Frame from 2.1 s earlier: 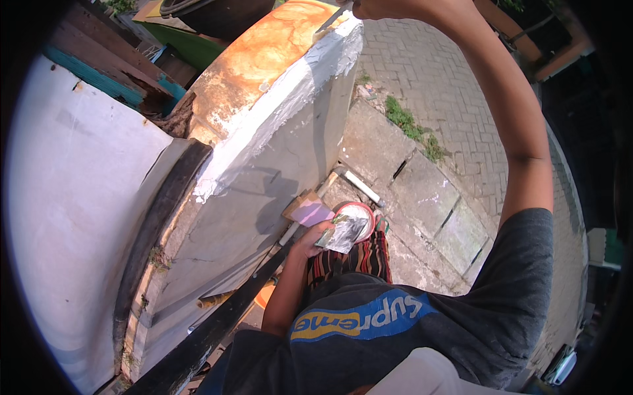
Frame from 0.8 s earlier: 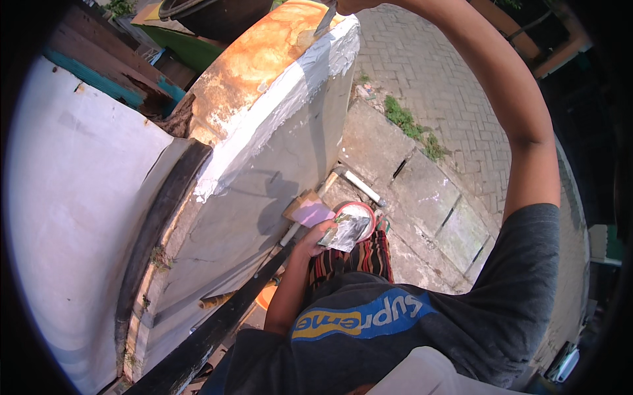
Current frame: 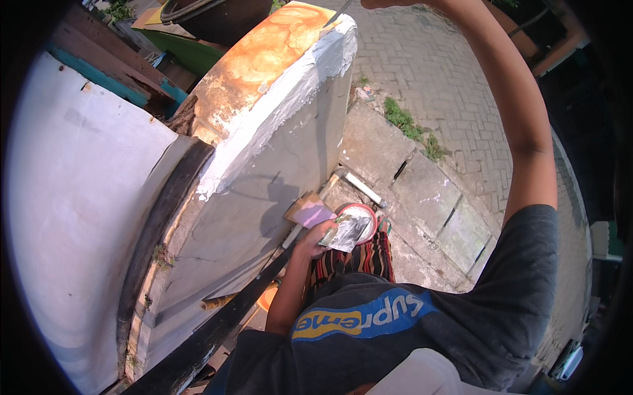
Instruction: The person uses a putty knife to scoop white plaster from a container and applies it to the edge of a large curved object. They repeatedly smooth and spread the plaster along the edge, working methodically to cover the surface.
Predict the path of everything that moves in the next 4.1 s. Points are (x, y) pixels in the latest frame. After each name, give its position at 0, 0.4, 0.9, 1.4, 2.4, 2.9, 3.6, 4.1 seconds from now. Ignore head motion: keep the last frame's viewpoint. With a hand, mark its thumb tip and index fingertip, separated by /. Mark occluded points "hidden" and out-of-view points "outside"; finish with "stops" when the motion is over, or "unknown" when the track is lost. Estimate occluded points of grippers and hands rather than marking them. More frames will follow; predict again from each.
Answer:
putty knife with wooden handle: (342, 11) (384, 107) (380, 168) (396, 180) (345, 77) (329, 73) (340, 61) (357, 50)
flat rectangular metal scraper plate: (343, 233) (336, 201) (341, 190) (337, 187) (313, 222) (322, 218) stops
left hand: (334, 225)/(342, 227) (321, 199)/(331, 191) (332, 175)/(343, 177) (319, 184)/(331, 171) (296, 221)/(303, 204) (306, 216)/(314, 201) (309, 215)/(317, 202) (311, 216)/(319, 201)
right hand: outside (409, 127)/(398, 111) (394, 189)/(388, 174) (408, 199)/(403, 187) (370, 109)/(356, 87) (358, 102)/(341, 83) (370, 89)/(355, 72) (379, 80)/(368, 63)

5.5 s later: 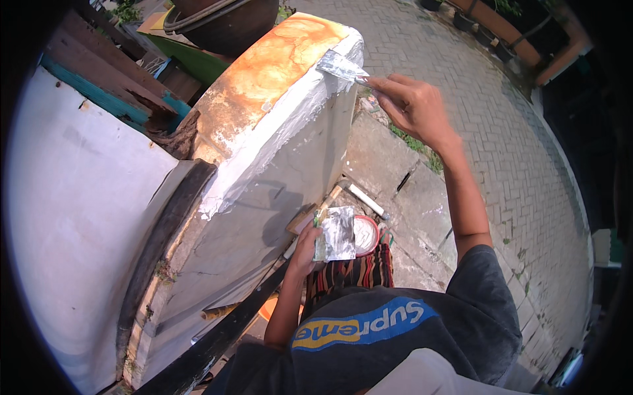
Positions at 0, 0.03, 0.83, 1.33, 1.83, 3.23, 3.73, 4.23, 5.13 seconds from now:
putty knife with wooden handle: (350, 72) (349, 73) (373, 55) (333, 107) (327, 93) (387, 54) (364, 63) (365, 70) (353, 64)
right hand: (387, 96)/(374, 79) (384, 99)/(370, 81) (395, 86)/(384, 66) (349, 130)/(339, 112) (339, 120)/(331, 102) (392, 76)/(389, 62) (363, 83)/(363, 69) (359, 93)/(363, 78) (368, 85)/(356, 65)

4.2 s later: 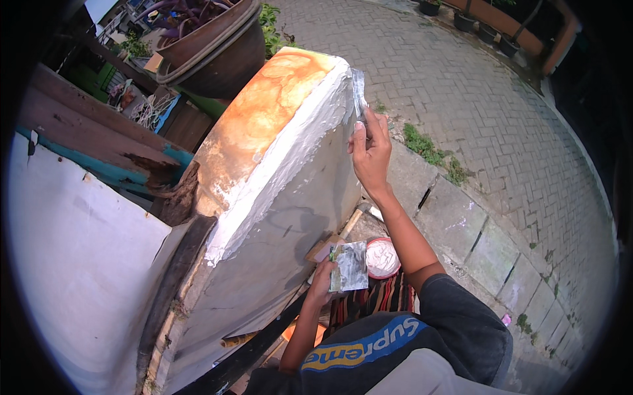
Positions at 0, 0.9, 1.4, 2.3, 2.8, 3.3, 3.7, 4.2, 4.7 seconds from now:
putty knife with wooden handle: (360, 102) (349, 95) (353, 91) (383, 201) (447, 242) (419, 247) (384, 225) (365, 106) (352, 103)
flat rectangular metal scraper plate: (349, 267) (356, 270) (361, 269) (353, 221) (353, 258) (368, 258) (369, 255) (348, 283) (345, 284)
left hand: (335, 262)/(342, 252) (343, 267)/(349, 259) (349, 266)/(354, 259) (341, 217)/(353, 218) (347, 238)/(357, 231) (367, 240)/(376, 238) (356, 240)/(363, 241) (338, 278)/(344, 280) (334, 278)/(342, 280)
right hand: (357, 127)/(359, 109) (368, 114)/(351, 97) (368, 113)/(358, 94) (399, 215)/(387, 204) (455, 227)/(446, 227) (426, 236)/(419, 238) (403, 223)/(382, 212) (362, 138)/(370, 116) (346, 134)/(354, 111)

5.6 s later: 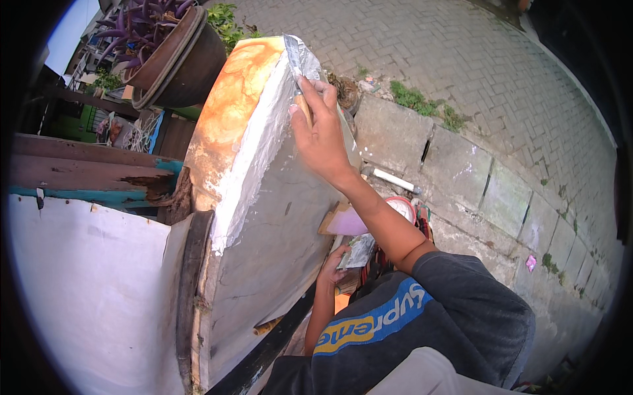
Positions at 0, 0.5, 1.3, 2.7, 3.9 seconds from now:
putty knife with wooden handle: (297, 67) (312, 64) (335, 50) (348, 69) (310, 46)
flat rectangular metal scraper plate: (357, 252) (360, 251) (356, 252) (345, 210) (336, 226)
left hand: (348, 247)/(356, 247) (349, 247)/(358, 251) (346, 248)/(352, 253) (341, 216)/(346, 200) (331, 231)/(336, 219)
right hand: (294, 111)/(300, 80) (308, 95)/(313, 71) (350, 64)/(343, 52) (370, 78)/(354, 73) (335, 79)/(322, 59)

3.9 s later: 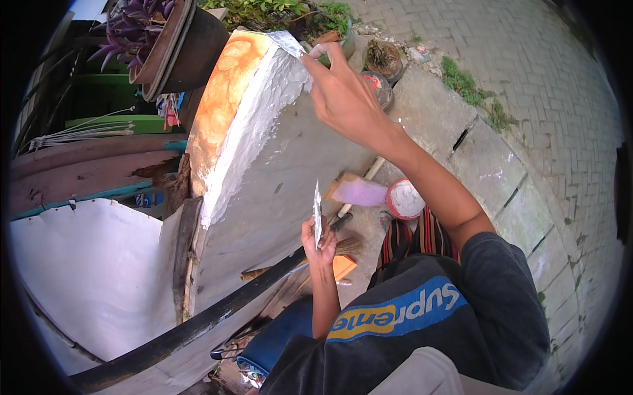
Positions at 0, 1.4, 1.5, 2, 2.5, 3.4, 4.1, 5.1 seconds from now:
putty knife with wooden handle: (295, 48) (311, 54) (306, 57) (300, 59) (364, 146) (374, 125) (372, 147) (424, 158)
flat rectangular metal scraper plate: (318, 214) (331, 206) (331, 206) (325, 210) (329, 188) (338, 176) (328, 186) (369, 215)
left hand: (311, 218)/(320, 207) (324, 210)/(331, 204) (324, 210)/(331, 204) (317, 213)/(325, 210) (314, 188)/(326, 184) (330, 182)/(348, 169) (329, 195)/(342, 177) (353, 205)/(368, 195)
right hand: (319, 88)/(308, 63) (326, 90)/(321, 68) (321, 94)/(316, 71) (311, 102)/(306, 76) (389, 167)/(379, 150) (396, 159)/(385, 136) (396, 178)/(386, 160) (456, 168)/(438, 151)

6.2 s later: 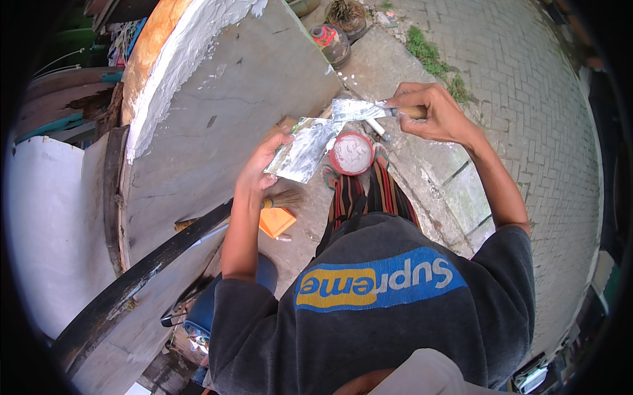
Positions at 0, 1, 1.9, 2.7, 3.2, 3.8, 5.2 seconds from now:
putty knife with wooden handle: (374, 111) (356, 118) (325, 108) (323, 111) (312, 119) outside outside
flat rectangular metal scraper plate: (305, 149) (303, 144) (293, 129) (281, 132) (296, 142) (276, 152) (285, 159)
left hand: (287, 139)/(303, 132) (295, 141)/(304, 140) (316, 140)/(314, 136) (302, 140)/(303, 139) (309, 148)/(310, 147) (271, 152)/(278, 158) (272, 159)/(284, 160)
right hand: (407, 120)/(390, 106) (383, 126)/(367, 113) (339, 131)/(338, 113) (345, 131)/(339, 113) (343, 130)/(331, 112) (278, 31)/(285, 5) outside

